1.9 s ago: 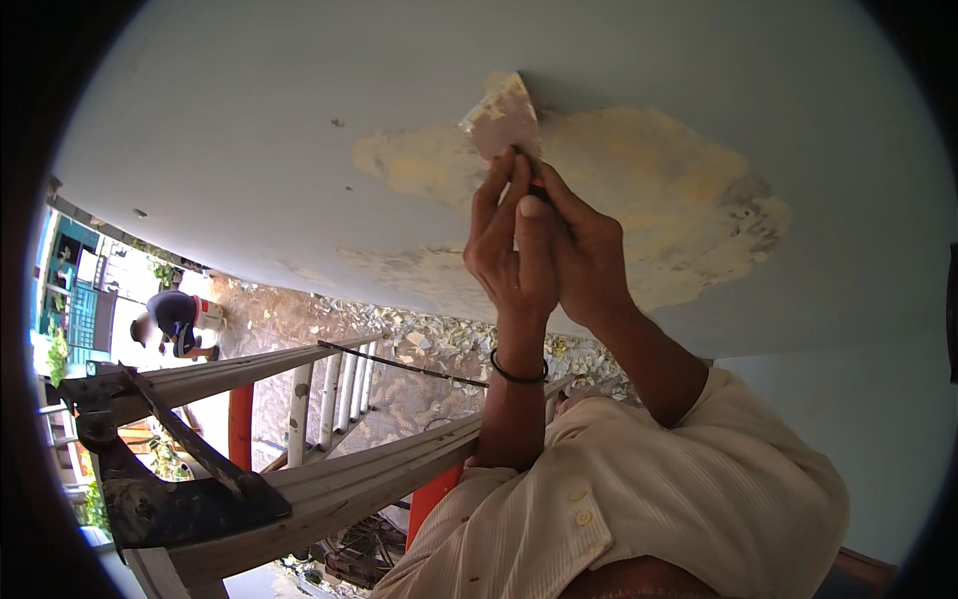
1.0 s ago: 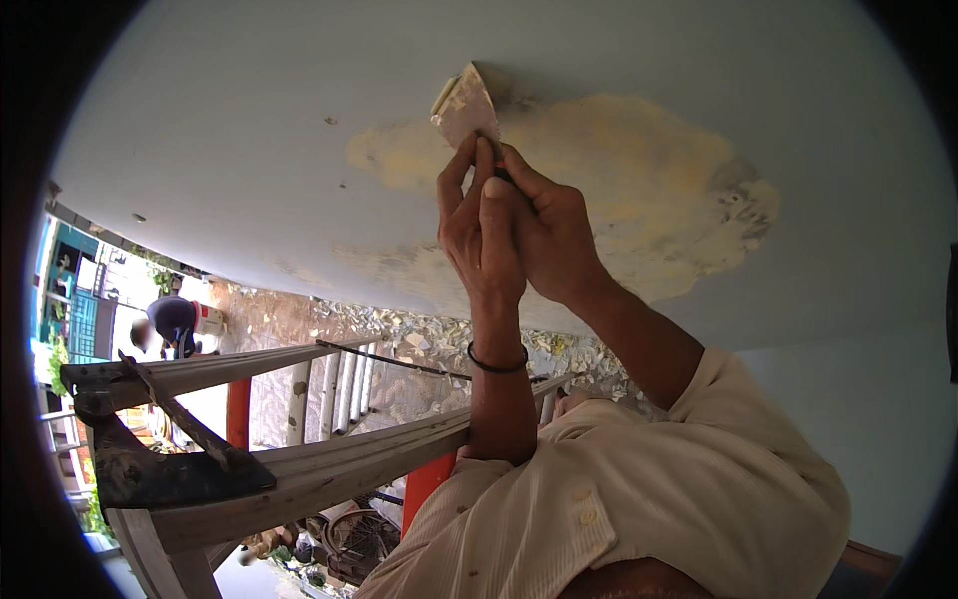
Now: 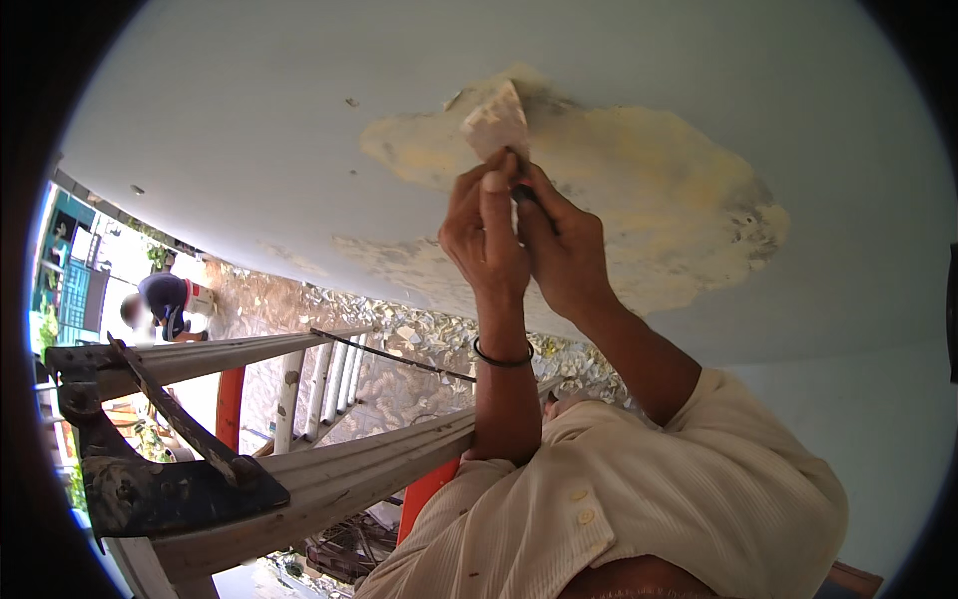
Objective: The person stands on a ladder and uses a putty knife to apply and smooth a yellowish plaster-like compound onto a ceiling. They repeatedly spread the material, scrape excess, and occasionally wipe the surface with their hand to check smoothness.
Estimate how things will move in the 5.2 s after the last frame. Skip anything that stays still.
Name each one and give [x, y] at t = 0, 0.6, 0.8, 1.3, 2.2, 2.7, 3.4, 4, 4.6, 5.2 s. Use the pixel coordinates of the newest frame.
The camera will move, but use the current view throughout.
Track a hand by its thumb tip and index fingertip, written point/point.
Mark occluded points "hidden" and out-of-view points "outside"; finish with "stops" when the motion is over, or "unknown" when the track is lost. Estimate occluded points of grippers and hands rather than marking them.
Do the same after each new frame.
metal putty knife with black and orange handle: [500, 135] [427, 105] [480, 138] [470, 137] [448, 129] [403, 134] [477, 119] [451, 109] [522, 116] [504, 104]
left hand: [496, 176]/[513, 154] [446, 161]/[451, 133] [480, 167]/[487, 156] [504, 173]/[485, 157] [494, 173]/[472, 152] [475, 161]/[428, 148] [538, 179]/[496, 133] [524, 171]/[477, 131] [575, 198]/[537, 144] [585, 197]/[527, 130]
right hand: [521, 199]/[516, 159] [466, 169]/[456, 131] [497, 201]/[493, 162] [467, 217]/[476, 168] [460, 209]/[463, 175] [426, 198]/[424, 165] [479, 202]/[486, 154] [485, 178]/[478, 144] [526, 188]/[525, 148] [524, 176]/[522, 134]

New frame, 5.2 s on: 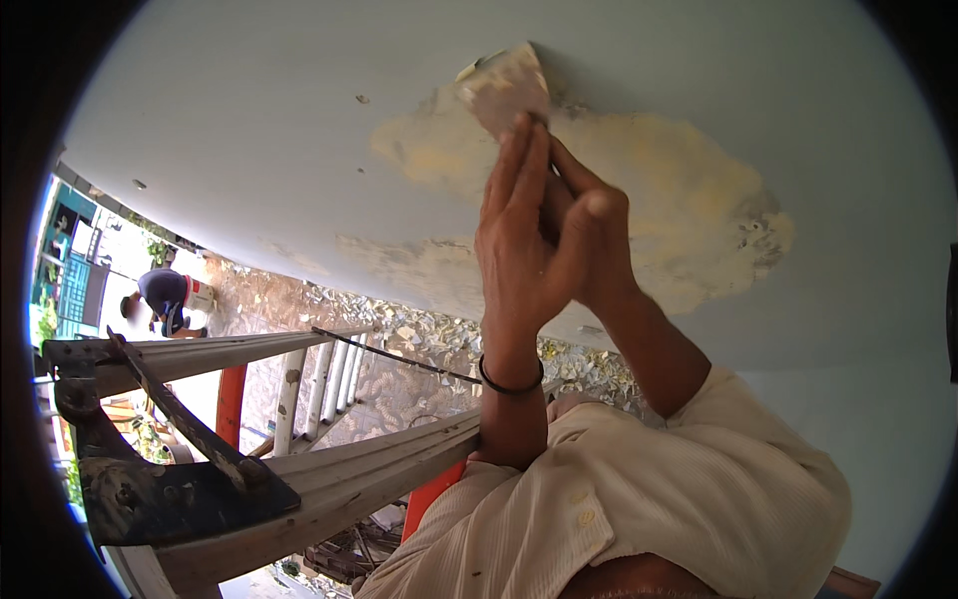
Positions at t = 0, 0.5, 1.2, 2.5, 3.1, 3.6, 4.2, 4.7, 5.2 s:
metal putty knife with black and orange handle: [513, 105] [486, 136] [471, 126] [471, 137] [444, 137] [375, 128] [404, 141] [386, 148] [360, 153]
left hand: [593, 199]/[536, 131] [483, 173]/[458, 142] [507, 177]/[483, 145] [525, 169]/[471, 150] [537, 176]/[466, 151] [515, 176]/[414, 150] [515, 177]/[423, 159] [520, 181]/[436, 160] [507, 177]/[433, 160]
right hand: [532, 177]/[530, 135] [516, 197]/[500, 167] [491, 182]/[474, 157] [487, 194]/[476, 164] [470, 191]/[452, 186] [412, 172]/[398, 166] [443, 201]/[429, 190] [441, 203]/[425, 190] [441, 215]/[427, 198]

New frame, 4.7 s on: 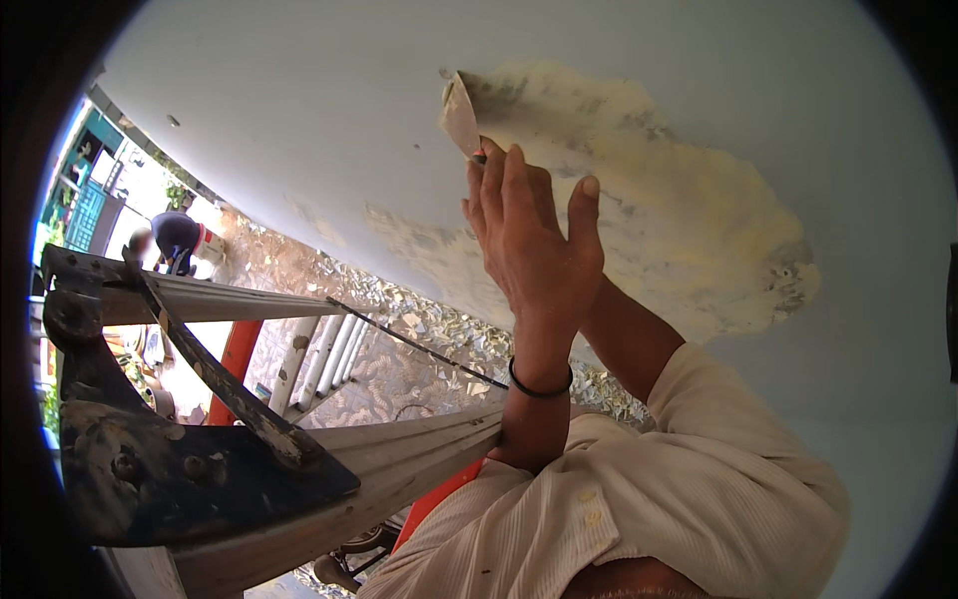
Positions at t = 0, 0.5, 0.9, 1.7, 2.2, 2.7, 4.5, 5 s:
metal putty knife with black and orange handle: [463, 126] [434, 125] [449, 132] [644, 255] [709, 347] [724, 401] [742, 333] [745, 367]
left hand: [592, 187]/[513, 149] [582, 181]/[513, 148] [587, 182]/[534, 152] [585, 178]/[532, 134] [648, 168]/[573, 92] [616, 88]/[535, 34] [120, 282]/[62, 302] unknown
right hand: [508, 192]/[491, 176] [505, 203]/[490, 185] [496, 197]/[482, 178] [648, 304]/[640, 284] [690, 381]/[685, 383] [697, 432]/[693, 436] [724, 363]/[721, 369] [725, 400]/[722, 402]

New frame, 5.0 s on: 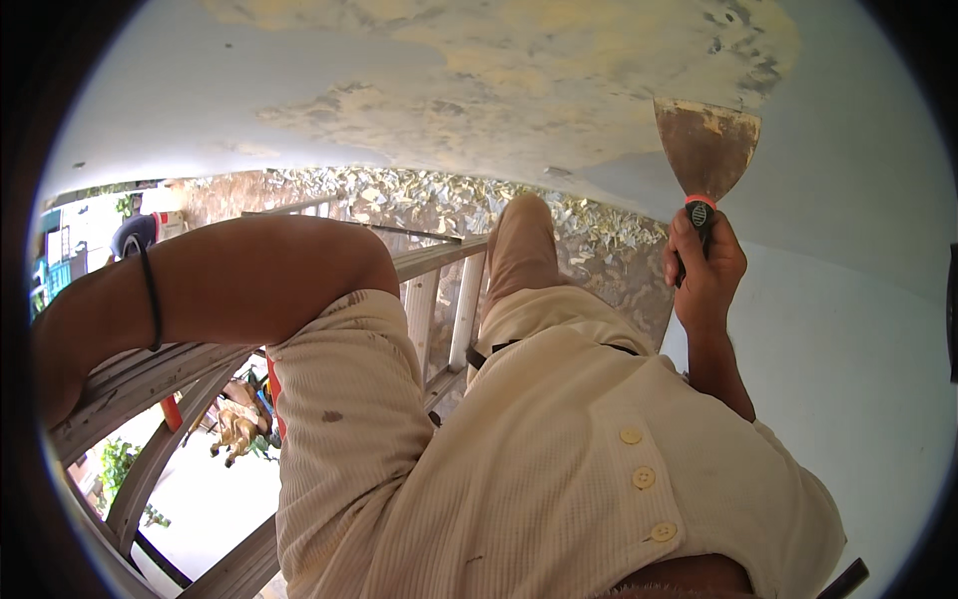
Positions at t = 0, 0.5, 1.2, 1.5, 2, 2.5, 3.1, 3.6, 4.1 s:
metal putty knife with black and orange handle: [705, 168] [705, 183] [691, 141] [682, 114] [686, 41] [678, 18] [692, 19] [690, 21] [731, 36]
right hand: [680, 216]/[678, 219] [683, 229]/[679, 234] [677, 190]/[646, 192] [663, 162]/[630, 170] [666, 80]/[623, 93] [660, 61]/[616, 44] [667, 58]/[626, 38] [667, 67]/[623, 47] [717, 74]/[667, 46]

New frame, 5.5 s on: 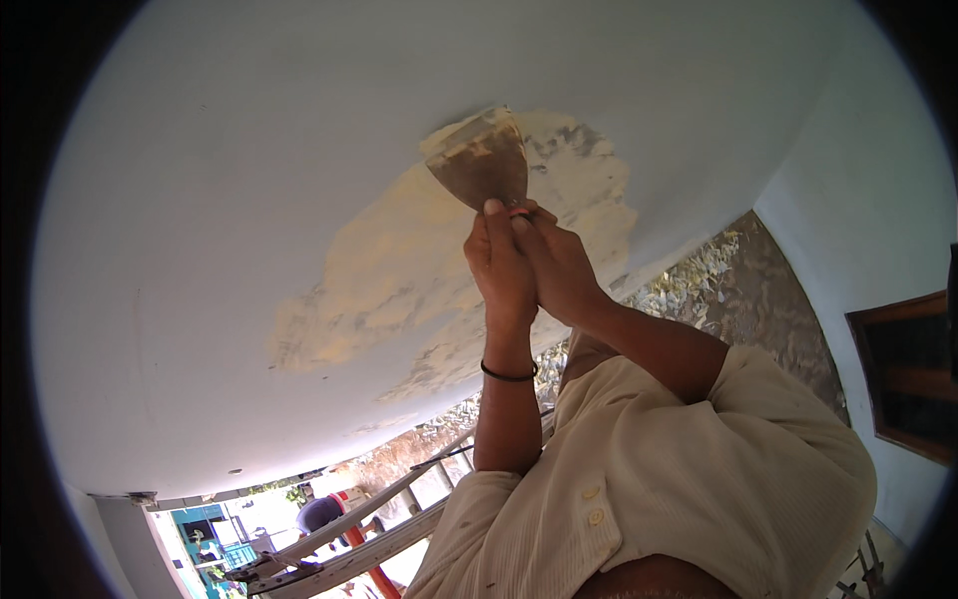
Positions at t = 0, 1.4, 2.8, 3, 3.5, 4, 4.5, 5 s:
metal putty knife with black and orange handle: [488, 174] [462, 112] [476, 185] [466, 175] [485, 174] [476, 180] [450, 175] [460, 177]
left hand: [487, 201]/[521, 211] [459, 137]/[503, 147] [473, 204]/[518, 207] [470, 198]/[518, 198] [482, 194]/[529, 192] [476, 201]/[521, 204] [454, 197]/[500, 194] [459, 198]/[504, 196]
right hand: [517, 216]/[502, 227] [498, 160]/[478, 177] [510, 225]/[506, 223] [509, 218]/[504, 218] [522, 214]/[518, 213] [513, 223]/[511, 226] [498, 220]/[495, 225] [501, 222]/[495, 221]

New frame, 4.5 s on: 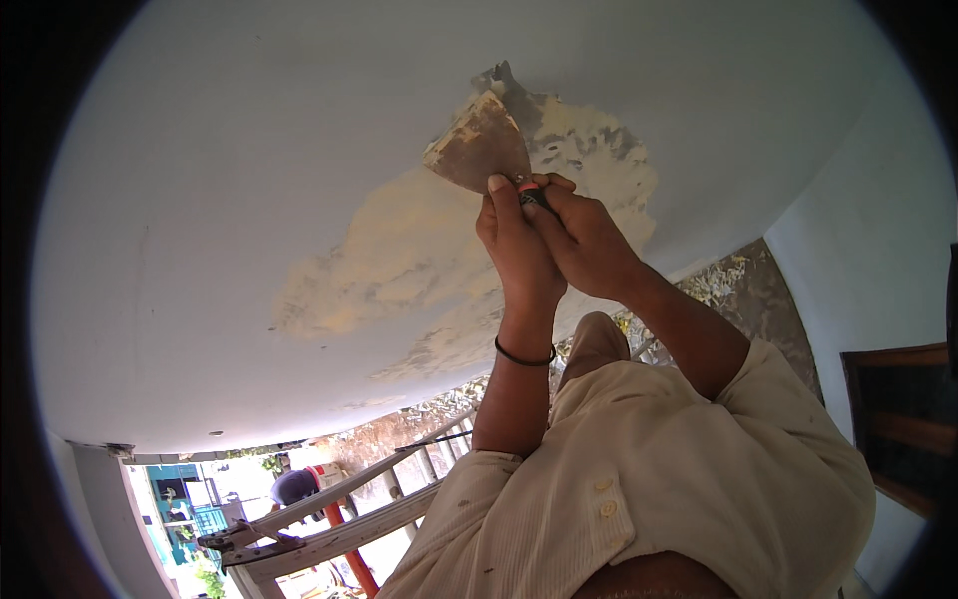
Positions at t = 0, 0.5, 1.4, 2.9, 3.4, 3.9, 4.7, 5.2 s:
metal putty knife with black and orange handle: [488, 156] [498, 159] [463, 137] [449, 172] [271, 152] [454, 217] [426, 185] [419, 187]
left hand: [490, 177]/[536, 181] [494, 179]/[539, 185] [470, 160]/[515, 167] [472, 212]/[516, 204] [312, 185]/[349, 168] [455, 243]/[494, 231] [437, 223]/[476, 224] [429, 218]/[475, 222]
right hand: [531, 207]/[524, 212] [534, 209]/[526, 208] [509, 195]/[500, 196] [496, 226]/[494, 223] [327, 195]/[342, 192] [492, 258]/[485, 245] [463, 231]/[460, 227] [462, 232]/[461, 227]

